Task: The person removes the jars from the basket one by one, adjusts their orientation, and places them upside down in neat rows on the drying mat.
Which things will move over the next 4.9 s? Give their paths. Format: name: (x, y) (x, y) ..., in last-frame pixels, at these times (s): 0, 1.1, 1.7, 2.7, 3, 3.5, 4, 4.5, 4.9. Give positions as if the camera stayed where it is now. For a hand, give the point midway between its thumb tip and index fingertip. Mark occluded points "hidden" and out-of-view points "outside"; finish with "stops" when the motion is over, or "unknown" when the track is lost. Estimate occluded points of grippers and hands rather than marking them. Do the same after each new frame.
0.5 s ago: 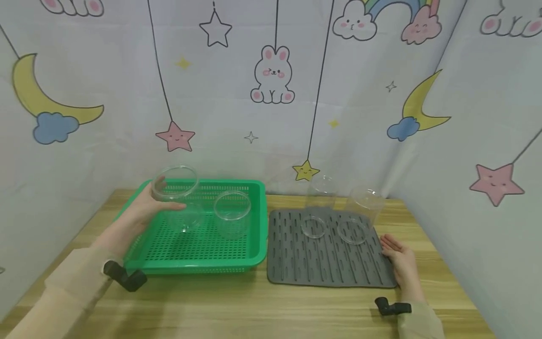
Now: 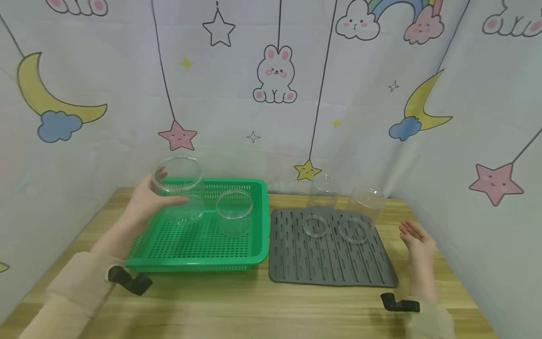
tall clear plastic jar: (180, 190) (224, 187) (243, 198) (260, 203) (265, 200) (281, 192) (269, 191) (268, 192) (274, 193)
left hand: (174, 181) (229, 186) (257, 198) (277, 213) (269, 201) (234, 181) (234, 182) (238, 181) (244, 180)
right hand: (397, 223) (342, 196) (294, 197) (285, 202) (292, 201) (307, 199) (294, 200) (292, 203) (297, 205)

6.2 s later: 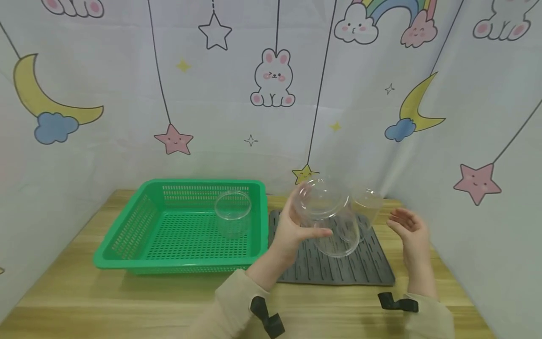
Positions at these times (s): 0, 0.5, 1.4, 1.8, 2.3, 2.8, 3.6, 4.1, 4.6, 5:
tall clear plastic jar: (329, 217) (348, 231) (365, 243) (367, 244) (370, 244) stops
left hand: (312, 202) (335, 218) (354, 229) (357, 231) (360, 230) (363, 229) (364, 229) (355, 227) (339, 215) (315, 211)
right hand: (383, 213) (376, 233) (378, 244) (378, 243) (376, 244) (373, 243) (373, 242) (374, 246) stops

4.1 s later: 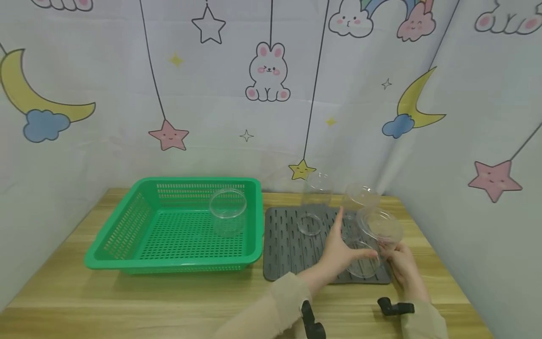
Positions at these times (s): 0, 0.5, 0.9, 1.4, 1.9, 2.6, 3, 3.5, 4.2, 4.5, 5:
left hand: (351, 225) (335, 213) (311, 209) (258, 191) (226, 197) (209, 196) (211, 201) (216, 203) (221, 204) (221, 204) (219, 196)

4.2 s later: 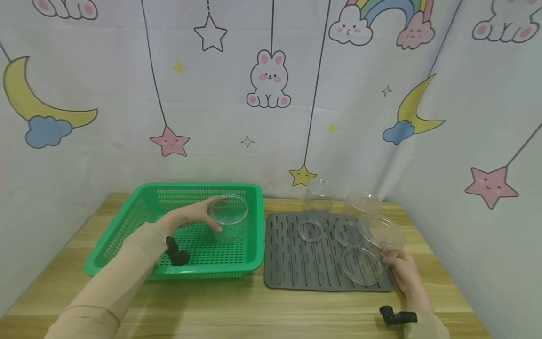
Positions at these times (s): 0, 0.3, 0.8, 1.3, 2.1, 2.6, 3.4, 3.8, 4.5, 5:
short clear plastic jar: (229, 218) (230, 218) (228, 211) (222, 195) (209, 176) (219, 181) (246, 209) (255, 214) (259, 213) (266, 211)
left hand: (222, 212) (222, 212) (220, 203) (212, 190) (203, 171) (217, 182) (250, 210) (260, 217) (264, 221) (237, 200)
right hand: (373, 252) (374, 253) (373, 253) (374, 247) (428, 200) (392, 179) (289, 204) (269, 206) (271, 208) (282, 206)

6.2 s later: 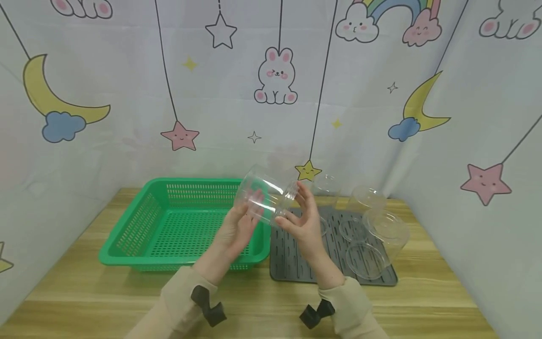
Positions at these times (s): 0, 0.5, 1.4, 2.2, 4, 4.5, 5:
short clear plastic jar: (268, 196) (268, 194) (284, 200) (309, 224) (325, 243) stops
left hand: (247, 192) (247, 193) (264, 193) (297, 217) (313, 235) stops
right hand: (282, 195) (285, 194) (341, 182) (413, 189) unknown

